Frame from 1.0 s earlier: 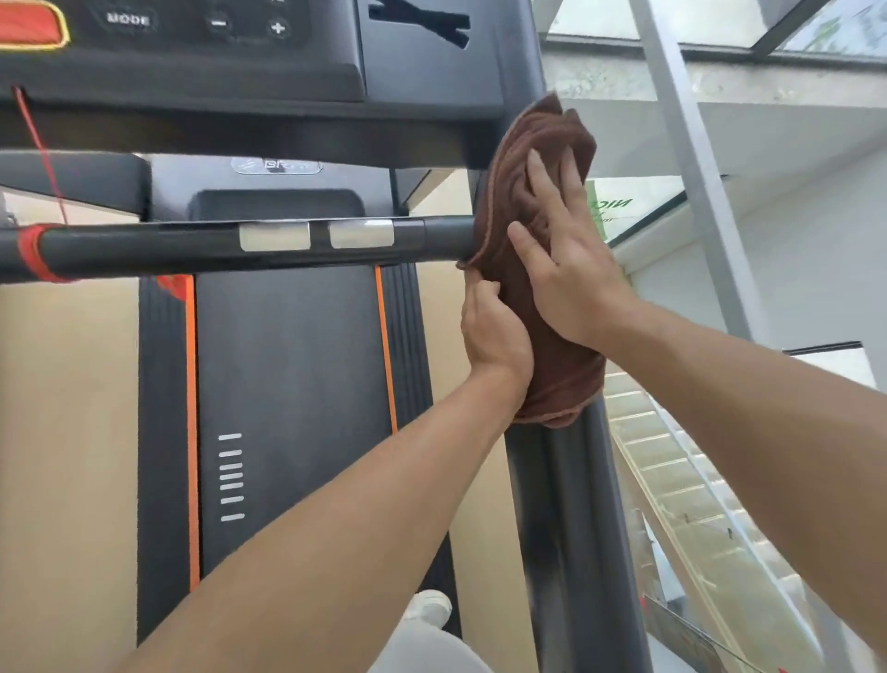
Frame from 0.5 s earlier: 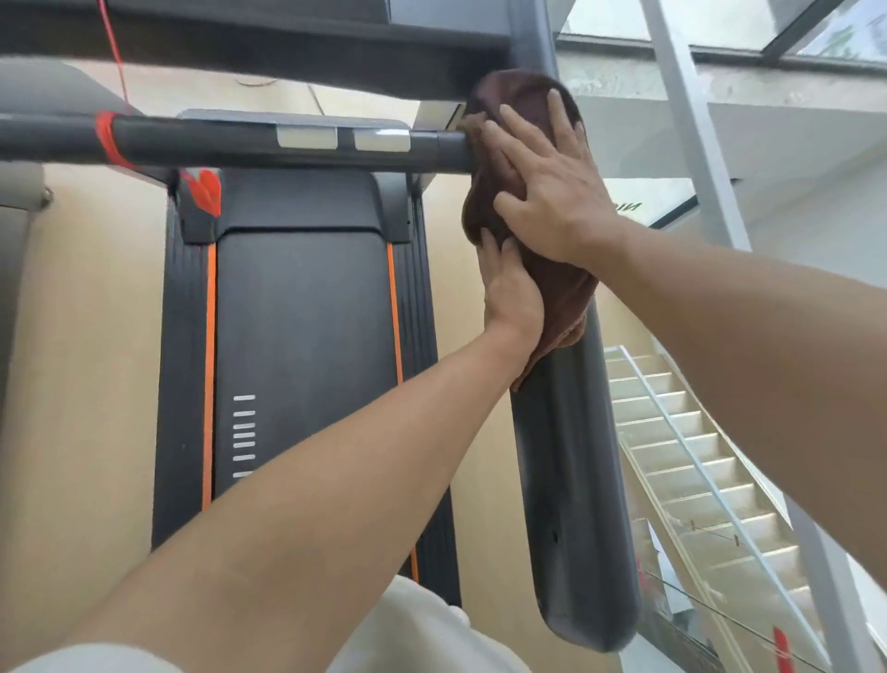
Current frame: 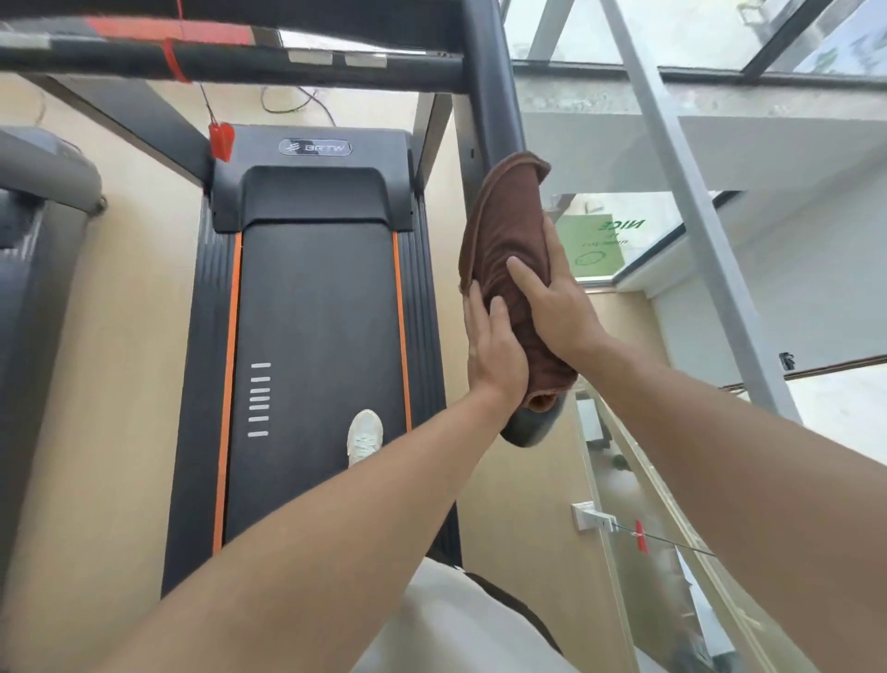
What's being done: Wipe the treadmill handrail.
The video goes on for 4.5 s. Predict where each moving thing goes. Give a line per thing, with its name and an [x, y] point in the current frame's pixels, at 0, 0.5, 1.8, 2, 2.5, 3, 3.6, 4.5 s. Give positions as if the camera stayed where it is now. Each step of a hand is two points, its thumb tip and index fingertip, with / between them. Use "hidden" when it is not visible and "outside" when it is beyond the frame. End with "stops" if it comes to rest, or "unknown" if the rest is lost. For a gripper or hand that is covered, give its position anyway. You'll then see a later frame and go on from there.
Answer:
brown cleaning cloth: [516, 278] [516, 349] [362, 48] [222, 69] outside outside outside [676, 337]
left hand: [493, 298]/[474, 278] [525, 370]/[466, 366] [188, 8]/outside [132, 41]/[138, 38] outside outside outside [677, 302]/[665, 281]
right hand: [512, 259]/[544, 215] [529, 361]/[510, 320] [320, 32]/[361, 62] [187, 13]/[223, 46] outside outside outside [645, 376]/[724, 307]

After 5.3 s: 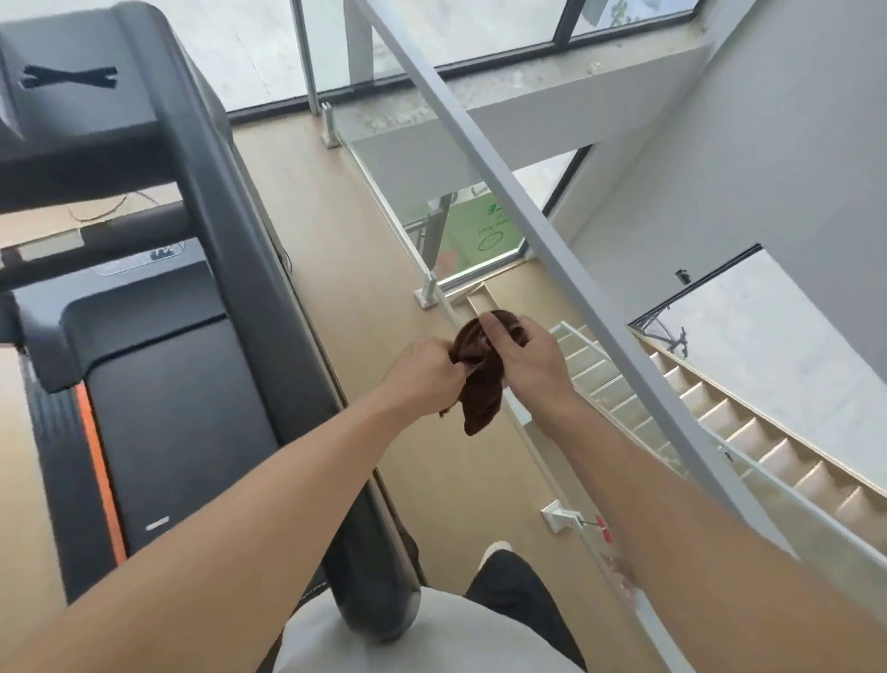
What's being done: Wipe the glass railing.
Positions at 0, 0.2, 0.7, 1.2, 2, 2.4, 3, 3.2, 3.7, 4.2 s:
brown cleaning cloth: [481, 368] [452, 340] [512, 384] [460, 276] [384, 122] [347, 65] [312, 12] [318, 2] outside outside
left hand: [473, 360]/[469, 380] [447, 320]/[438, 334] [522, 342]/[500, 330] [464, 219]/[449, 230] [319, 81]/[321, 90] [336, 32]/[335, 34] outside outside outside outside
right hand: [481, 310]/[484, 334] [458, 290]/[451, 305] [494, 346]/[492, 337] [493, 296]/[486, 281] [394, 88]/[417, 119] [348, 54]/[345, 56] outside outside outside outside

